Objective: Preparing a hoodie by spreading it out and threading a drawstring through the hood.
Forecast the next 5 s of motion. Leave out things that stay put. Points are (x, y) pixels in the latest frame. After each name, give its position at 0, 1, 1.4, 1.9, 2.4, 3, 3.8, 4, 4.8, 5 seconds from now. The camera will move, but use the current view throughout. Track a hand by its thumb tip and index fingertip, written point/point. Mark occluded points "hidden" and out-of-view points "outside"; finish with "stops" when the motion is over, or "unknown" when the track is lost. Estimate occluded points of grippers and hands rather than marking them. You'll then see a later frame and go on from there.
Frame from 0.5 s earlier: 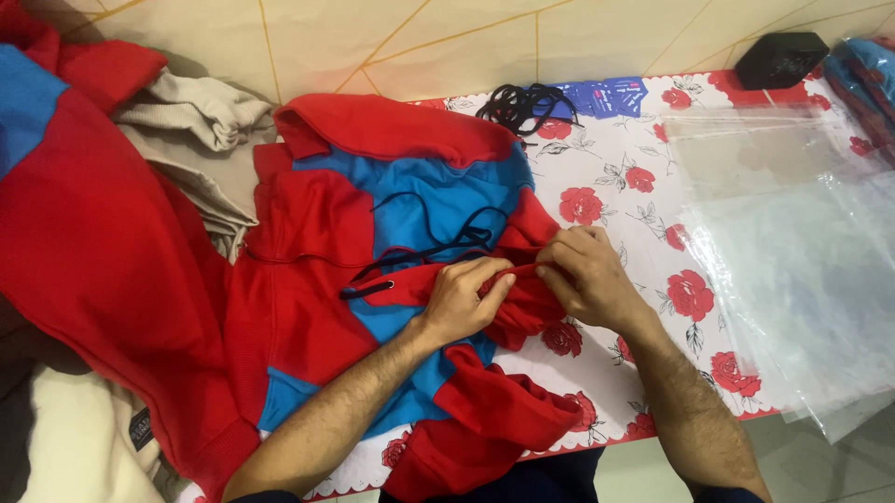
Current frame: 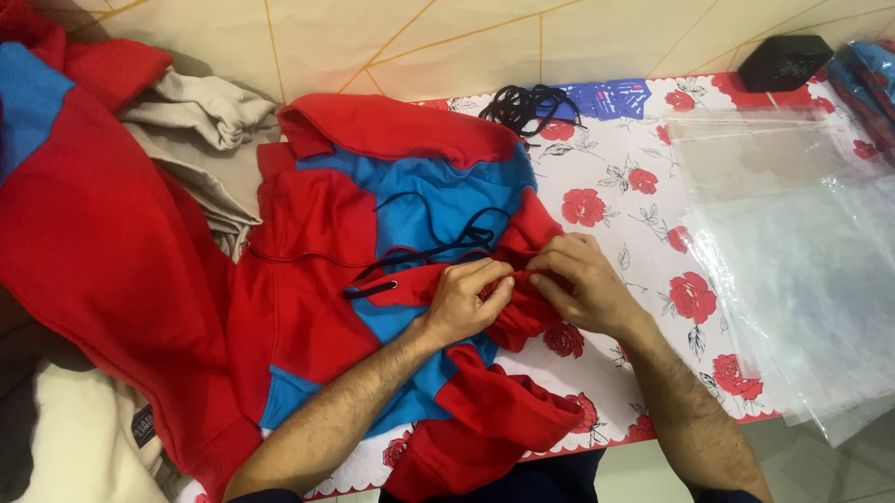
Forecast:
red and blue zip hoodie: (408, 272) (408, 273) (406, 273) (406, 272) (409, 287) (412, 293) (411, 292) (421, 292) stops
left hand: (513, 278)/(517, 277) (517, 276)/(521, 278) (516, 274)/(514, 272) (506, 270)/(497, 270) (488, 266)/(480, 269) (500, 270)/(488, 274) (465, 286)/(444, 300) (492, 295)/(464, 300) (519, 283)/(522, 235) (503, 276)/(498, 284)
right hand: (531, 278)/(528, 271) (526, 278)/(524, 273) (548, 259)/(549, 253) (569, 238)/(573, 237) (588, 228)/(589, 228) (514, 262)/(518, 272) (532, 264)/(533, 223) (518, 278)/(520, 279) (530, 281)/(533, 274) (540, 283)/(544, 276)

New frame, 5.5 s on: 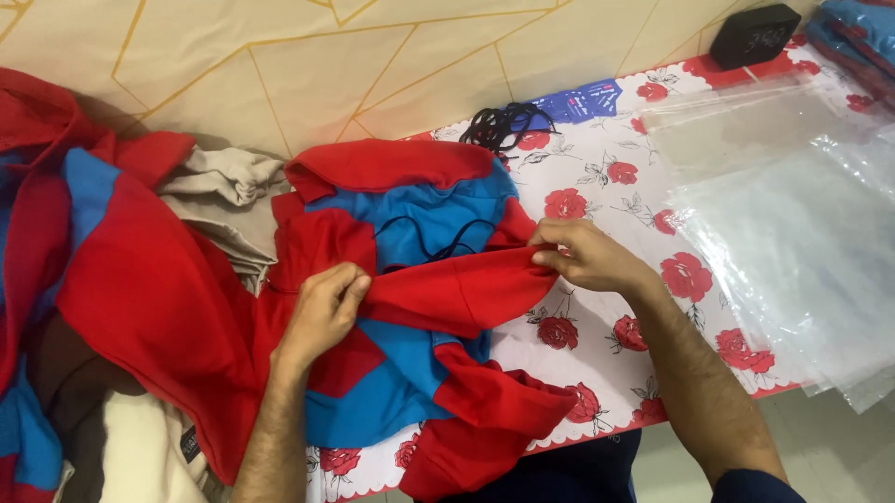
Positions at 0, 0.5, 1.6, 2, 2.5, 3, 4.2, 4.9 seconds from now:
red and blue zip hoodie: (408, 293) (399, 296) (382, 293) (391, 291) (388, 292) stops
black drawstring: (439, 253) (427, 256) (408, 259) (419, 259) (405, 251) (406, 250) (399, 253) (399, 252)
left hand: (367, 279)/(365, 297) (459, 281)/(457, 289) (453, 318)/(447, 320) (462, 327)/(454, 327) (432, 302)/(435, 304) (435, 297)/(437, 296) (435, 296)/(437, 289) (432, 297)/(435, 304)
right hand: (531, 260)/(535, 258) (471, 286)/(480, 277) (506, 314)/(502, 304) (513, 269)/(507, 255) (519, 207)/(512, 196) (455, 292)/(460, 289) stops

